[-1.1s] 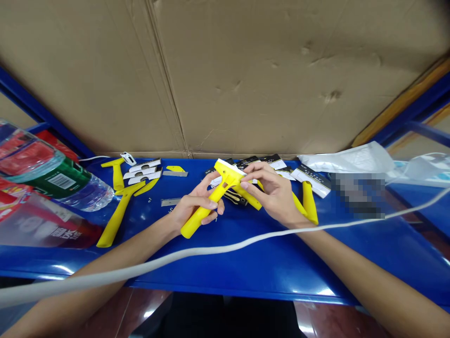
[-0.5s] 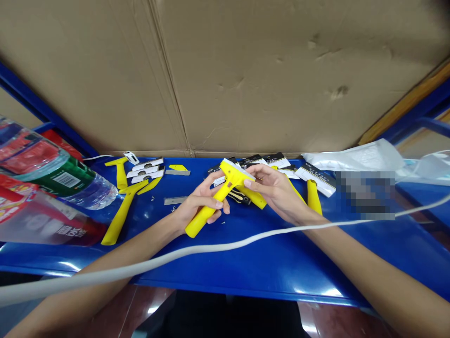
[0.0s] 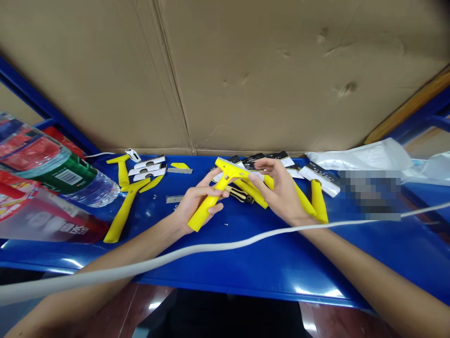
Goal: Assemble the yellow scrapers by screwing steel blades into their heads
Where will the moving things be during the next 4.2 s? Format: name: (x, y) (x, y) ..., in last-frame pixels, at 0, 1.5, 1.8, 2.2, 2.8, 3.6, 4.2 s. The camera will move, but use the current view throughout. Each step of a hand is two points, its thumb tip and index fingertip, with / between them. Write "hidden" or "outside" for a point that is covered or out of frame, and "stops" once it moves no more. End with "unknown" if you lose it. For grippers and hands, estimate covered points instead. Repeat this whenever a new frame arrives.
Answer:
yellow scraper with steel blade: (217, 192) (228, 207) (227, 208) (227, 208) (227, 207) (202, 180) (197, 175)
left hand: (221, 195)/(223, 166) (234, 212)/(240, 183) (237, 215)/(242, 187) (236, 215)/(242, 188) (232, 212)/(241, 184) (207, 180)/(206, 151) (203, 175)/(201, 150)
right hand: (249, 175)/(257, 164) (247, 182)/(243, 183) (244, 184)/(245, 184) (242, 186)/(246, 186) (243, 184)/(247, 184) (238, 197)/(233, 188) unknown

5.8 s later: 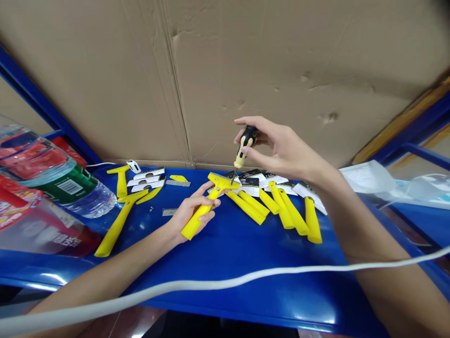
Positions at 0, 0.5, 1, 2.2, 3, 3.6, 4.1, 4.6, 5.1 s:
right hand: (240, 153)/(230, 128) (234, 156)/(229, 129) (232, 162)/(225, 131) (233, 160)/(231, 132) (231, 166)/(225, 135) (229, 169)/(226, 141) (229, 163)/(233, 129) (237, 166)/(232, 123) (233, 165)/(232, 127)

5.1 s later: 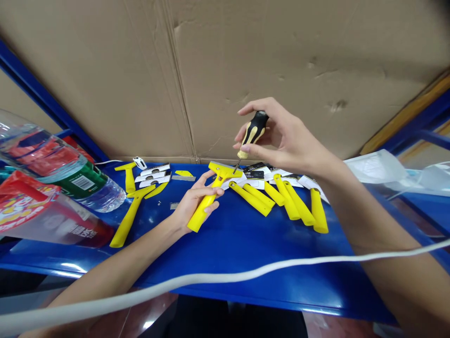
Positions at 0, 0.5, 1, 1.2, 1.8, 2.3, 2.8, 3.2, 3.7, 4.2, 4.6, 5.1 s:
yellow scraper with steel blade: (212, 193) (211, 193) (212, 196) (212, 195) (212, 196) (211, 194) (212, 194) (214, 197) (216, 199) (220, 205) (222, 208) (223, 209)
black and cream screwdriver: (250, 137) (249, 141) (245, 143) (247, 140) (250, 139) (248, 137) (251, 137) (250, 134) (247, 139) (245, 145) (243, 149) (243, 152)
left hand: (219, 194)/(217, 170) (218, 193)/(215, 170) (220, 194)/(217, 174) (220, 195)/(217, 175) (219, 195)/(216, 174) (218, 192)/(215, 171) (219, 190)/(215, 171) (221, 193)/(221, 174) (224, 196)/(224, 176) (230, 203)/(231, 181) (232, 206)/(231, 184) (233, 207)/(230, 186)
right hand: (239, 156)/(237, 119) (235, 159)/(240, 129) (234, 161)/(232, 124) (236, 160)/(233, 122) (236, 158)/(235, 119) (236, 157)/(237, 121) (239, 149)/(244, 117) (238, 148)/(242, 117) (235, 151)/(237, 121) (235, 156)/(228, 125) (233, 160)/(227, 131) (233, 165)/(230, 142)

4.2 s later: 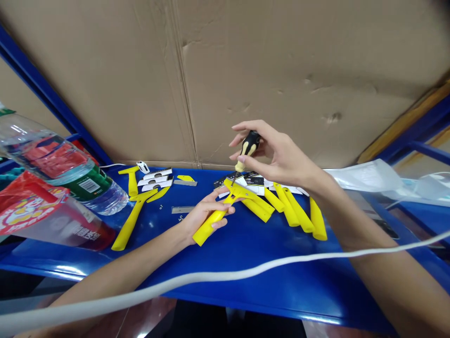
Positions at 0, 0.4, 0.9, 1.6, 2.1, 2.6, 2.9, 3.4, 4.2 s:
right hand: (237, 163)/(231, 134) (235, 167)/(229, 140) (235, 171)/(232, 150) (235, 172)/(233, 153) (235, 173)/(235, 152) (234, 173)/(232, 152) (234, 174)/(233, 152) (234, 171)/(233, 146) (235, 168)/(235, 148)

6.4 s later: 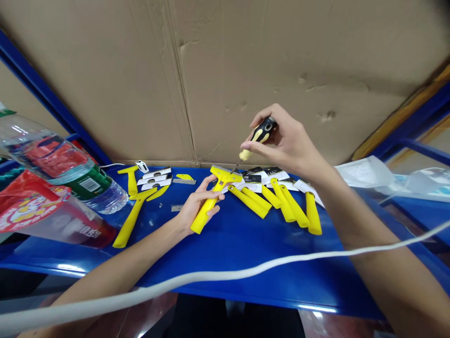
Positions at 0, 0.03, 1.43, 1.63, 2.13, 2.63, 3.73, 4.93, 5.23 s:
yellow scraper with steel blade: (213, 196) (213, 196) (211, 196) (211, 196) (210, 197) (210, 196) (211, 197) (217, 209) (215, 205)
black and cream screwdriver: hidden hidden (245, 150) (244, 149) (244, 149) (247, 149) (244, 153) (254, 163) (256, 163)
left hand: (220, 196)/(217, 175) (220, 196)/(217, 175) (219, 194)/(216, 175) (218, 194)/(215, 175) (219, 195)/(215, 175) (217, 195)/(214, 173) (218, 195)/(215, 174) (231, 198)/(223, 189) (228, 196)/(220, 187)

